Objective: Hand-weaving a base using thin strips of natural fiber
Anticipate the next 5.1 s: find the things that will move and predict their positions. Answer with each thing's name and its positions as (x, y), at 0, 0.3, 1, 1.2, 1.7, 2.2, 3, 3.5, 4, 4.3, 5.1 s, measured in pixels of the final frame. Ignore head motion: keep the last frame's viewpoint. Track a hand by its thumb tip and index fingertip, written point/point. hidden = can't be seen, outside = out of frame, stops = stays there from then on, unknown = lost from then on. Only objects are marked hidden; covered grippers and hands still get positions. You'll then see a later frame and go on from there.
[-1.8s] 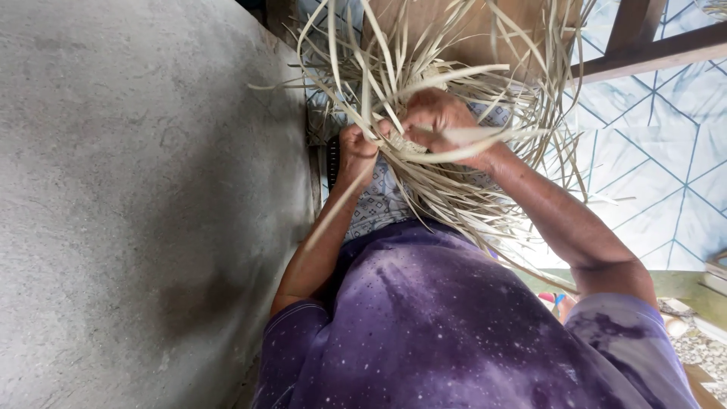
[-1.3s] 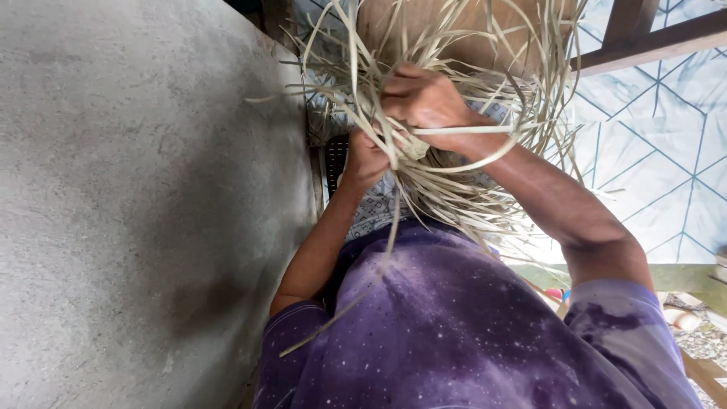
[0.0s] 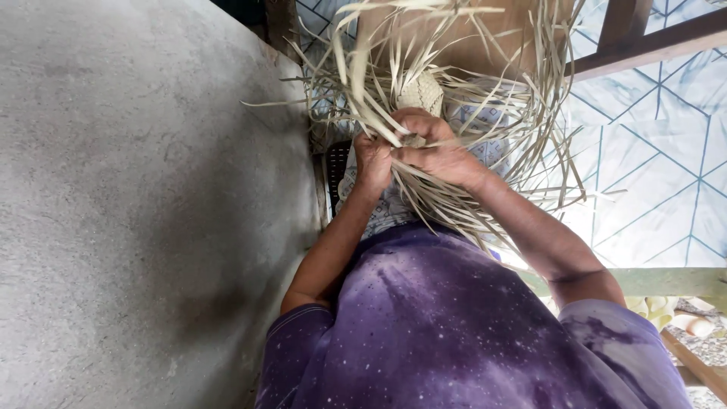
woven fiber base with loose strips: (416, 107) (412, 114) (411, 122) (410, 122) (415, 116) (411, 110) (411, 109) (415, 116) stops
left hand: (395, 125)/(398, 128) (389, 126)/(388, 136) (365, 122)/(364, 117) (283, 100)/(278, 100) (390, 131)/(381, 122) (398, 127)/(382, 116) (375, 159)/(378, 172) (373, 143)/(368, 151) (381, 154)/(381, 153) stops
right hand: (387, 157)/(390, 138) (544, 91)/(547, 82) (423, 169)/(438, 171) (422, 169)/(440, 175) (422, 167)/(439, 169) (388, 134)/(380, 120) (405, 140)/(426, 160) (410, 162)/(418, 173) (408, 162)/(411, 168) (408, 176)/(405, 164) (400, 182)/(393, 141)

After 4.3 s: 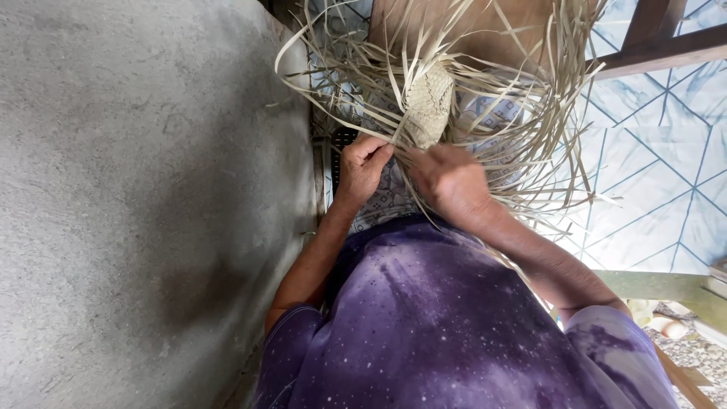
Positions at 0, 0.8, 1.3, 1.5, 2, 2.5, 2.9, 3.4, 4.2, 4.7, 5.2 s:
left hand: (390, 146)/(392, 140) (392, 140)/(392, 144) (393, 143)/(392, 147) (391, 141)/(394, 138) (400, 141)/(401, 138) (402, 136)/(399, 137) (399, 136)/(400, 137) (396, 134)/(399, 131) (407, 134)/(402, 134) (403, 129)/(401, 128) (404, 132)/(403, 125)
right hand: (419, 167)/(416, 154) (412, 173)/(409, 129) (380, 133)/(381, 133) (382, 135)/(382, 120) (385, 132)/(377, 132) (395, 127)/(392, 133) (400, 132)/(396, 139) (391, 125)/(387, 119) (387, 125)/(400, 124) (401, 135)/(418, 137) (398, 120)/(394, 122)

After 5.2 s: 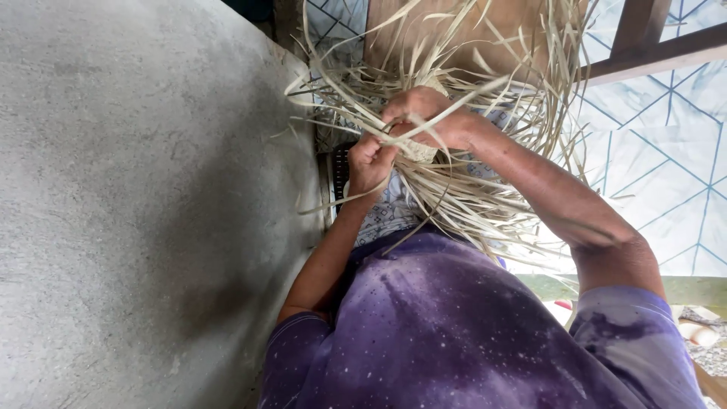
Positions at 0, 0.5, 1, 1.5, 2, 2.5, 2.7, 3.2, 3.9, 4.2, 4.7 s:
left hand: (398, 145)/(396, 138) (406, 144)/(403, 138) (398, 143)/(397, 147) (393, 136)/(395, 134) (414, 145)/(408, 136) (394, 139)/(391, 137) (396, 137)/(397, 148) (393, 133)/(389, 131) (403, 131)/(405, 148) (401, 133)/(403, 141) (405, 129)/(407, 126)
right hand: (390, 134)/(386, 136) (378, 126)/(374, 126) (390, 139)/(380, 134) (412, 133)/(422, 145) (383, 129)/(383, 138) (389, 128)/(378, 127) (384, 128)/(387, 133) (439, 167)/(450, 133) (404, 187)/(393, 167) (371, 178)/(370, 159) (488, 100)/(503, 92)

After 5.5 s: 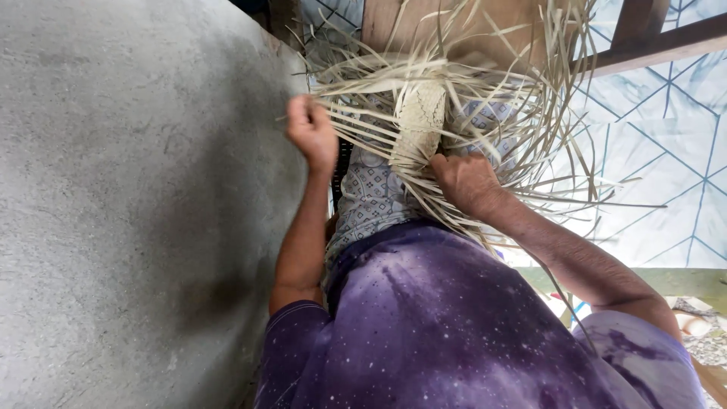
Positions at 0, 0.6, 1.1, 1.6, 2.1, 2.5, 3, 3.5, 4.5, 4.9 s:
woven fiber base with loose strips: (418, 122) (422, 114) (436, 135) (434, 122) (430, 126) (437, 118) (430, 121) (431, 126) stops
left hand: (315, 102)/(317, 102) (402, 130)/(398, 143) (422, 152)/(415, 153) (411, 139)/(397, 124) (410, 143)/(392, 125) (410, 142)/(401, 133) (371, 129)/(388, 134) (376, 166)/(370, 168) (392, 164)/(394, 161) (394, 165)/(393, 169)
right hand: (439, 171)/(445, 179) (430, 164)/(424, 174) (401, 199)/(402, 206) (560, 148)/(557, 144) (406, 146)/(400, 128) (379, 189)/(376, 186) (406, 163)/(422, 182) (408, 160)/(433, 181) (402, 205)/(402, 173) (416, 210)/(426, 174)

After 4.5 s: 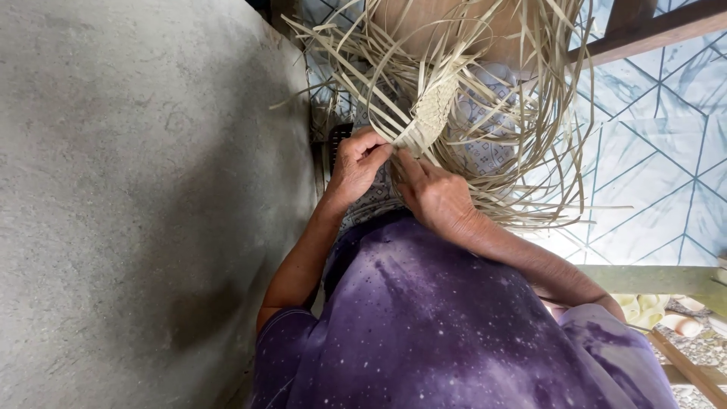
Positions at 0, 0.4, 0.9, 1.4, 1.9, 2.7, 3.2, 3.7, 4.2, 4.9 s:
left hand: (392, 145)/(394, 142) (394, 145)/(393, 149) (392, 146)/(389, 148) (392, 145)/(391, 149) (395, 138)/(387, 136) (404, 141)/(401, 137) (396, 137)/(397, 133) (403, 144)/(397, 143) (395, 131)/(400, 129) (402, 134)/(401, 133)
right hand: (401, 186)/(402, 153) (416, 192)/(426, 155) (443, 158)/(444, 158) (393, 141)/(388, 135) (394, 134)/(418, 140) (401, 132)/(397, 136) (405, 139)/(401, 141) (388, 132)/(387, 133) (408, 139)/(396, 136) (399, 123)/(398, 122)

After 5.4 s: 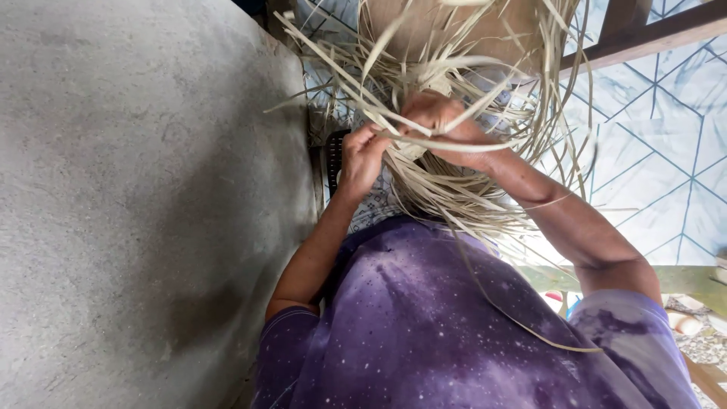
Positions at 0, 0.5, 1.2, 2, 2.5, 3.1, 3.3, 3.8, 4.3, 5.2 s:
woven fiber base with loose strips: (423, 114) (422, 120) (420, 113) (413, 119) (415, 120) (414, 117) (414, 113) (404, 111) (414, 117) (408, 118)
left hand: (390, 139)/(393, 142) (403, 139)/(403, 141) (392, 130)/(397, 135) (380, 137)/(387, 140) (396, 130)/(400, 129) (385, 131)/(384, 136) (374, 137)/(378, 133) (370, 121)/(372, 128) (395, 133)/(391, 126) (367, 127)/(369, 135)
right hand: (396, 138)/(395, 138) (395, 114)/(395, 123) (412, 140)/(413, 139) (403, 111)/(396, 111) (393, 127)/(378, 118) (409, 162)/(408, 153) (393, 180)/(394, 128) (492, 139)/(495, 127) (399, 189)/(414, 173) (414, 177)/(425, 178)

